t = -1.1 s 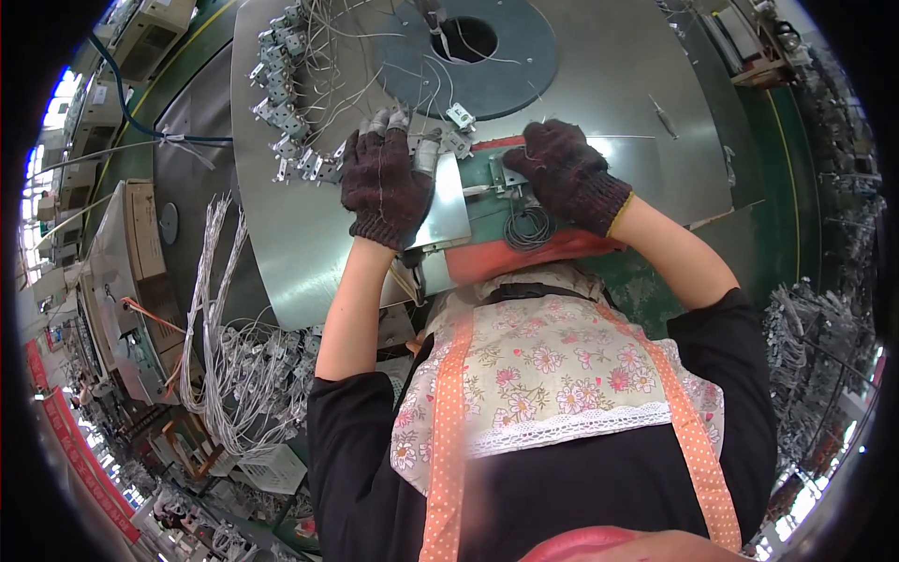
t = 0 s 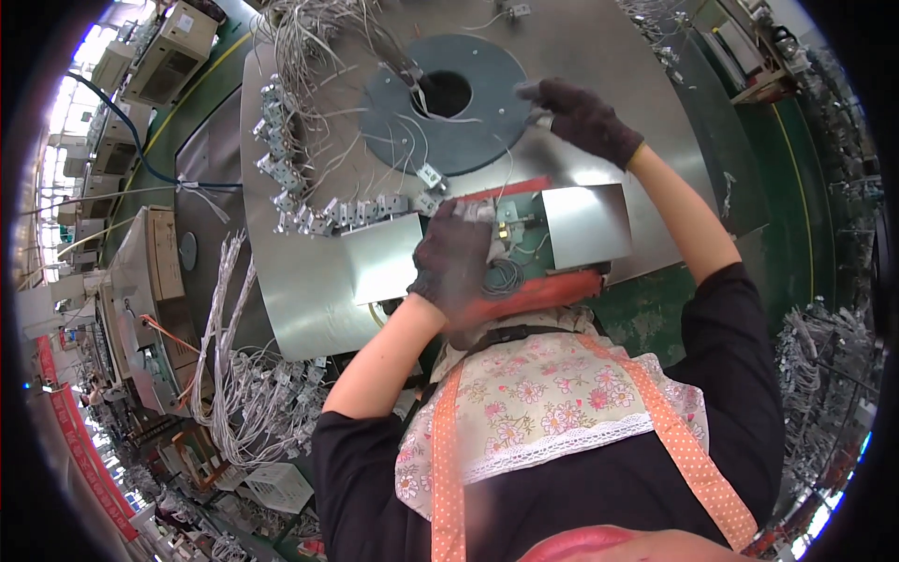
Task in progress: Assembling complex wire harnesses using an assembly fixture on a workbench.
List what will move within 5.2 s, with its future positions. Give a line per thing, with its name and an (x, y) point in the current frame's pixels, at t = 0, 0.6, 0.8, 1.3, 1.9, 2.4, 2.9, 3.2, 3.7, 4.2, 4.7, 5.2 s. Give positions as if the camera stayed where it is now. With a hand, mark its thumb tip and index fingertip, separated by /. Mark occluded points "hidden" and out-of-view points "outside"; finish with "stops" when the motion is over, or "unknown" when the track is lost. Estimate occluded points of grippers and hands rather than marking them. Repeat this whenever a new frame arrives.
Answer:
metal thermostat with capillary wire: (485, 214) (477, 234) (467, 241) (468, 219) (504, 235) (445, 193) (360, 204) hidden hidden hidden hidden hidden
metal thermostat with capillary wire: (518, 10) (513, 10) (514, 27) (609, 100) (639, 210) (596, 191) (499, 223) (472, 240) (463, 227) (475, 219) (493, 208) (489, 207)
left hand: (488, 245)/(481, 217) (486, 256)/(474, 231) (479, 265)/(469, 240) (490, 251)/(476, 212) (508, 242)/(499, 212) (457, 195)/(461, 181) (354, 205)/(357, 195) (332, 186)/(321, 175) (425, 213)/(410, 180) (486, 227)/(482, 202) (481, 252)/(477, 207) (470, 249)/(464, 208)
right hand: (532, 129)/(516, 99) (512, 20)/(512, 8) (516, 36)/(515, 25) (576, 122)/(563, 103) (583, 205)/(531, 159) (568, 215)/(520, 128) (513, 237)/(497, 193) (507, 240)/(490, 222) (499, 233)/(481, 209) (498, 256)/(469, 218) (516, 194)/(498, 166) (507, 201)/(490, 175)

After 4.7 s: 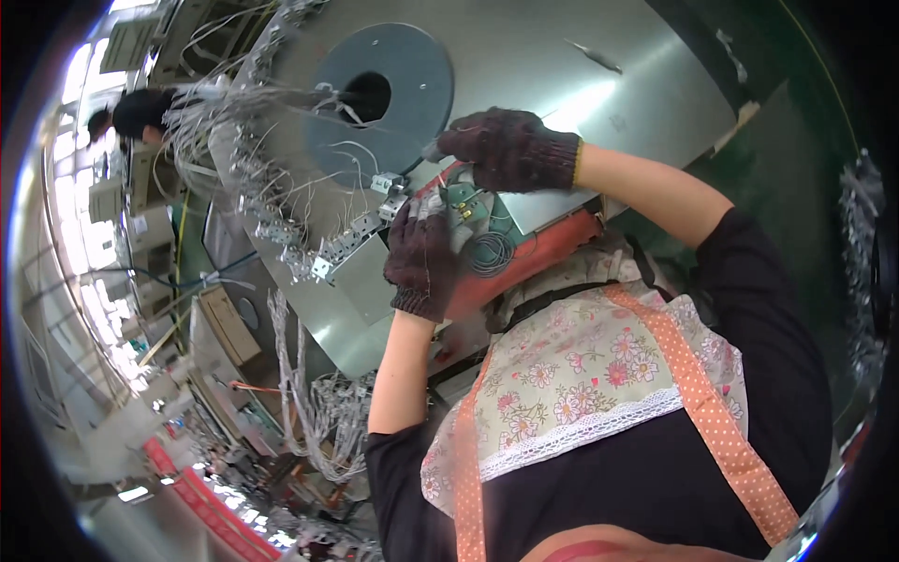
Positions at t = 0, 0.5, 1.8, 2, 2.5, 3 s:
metal thermostat with capillary wire: (433, 201) (424, 200) (462, 190) (442, 197) hidden hidden
tied bundle of wired thermostats: (260, 166) (260, 166) (260, 166) (260, 166) (218, 136) (161, 170)
left hand: (467, 231)/(441, 192) (457, 232)/(431, 197) (478, 216)/(472, 181) (501, 222)/(491, 201) (387, 198)/(355, 162) (273, 381)/(242, 380)
right hand: (468, 164)/(434, 147) (463, 175)/(434, 158) (411, 59)/(395, 46) (352, 62)/(328, 17) (250, 65)/(242, 53) unknown

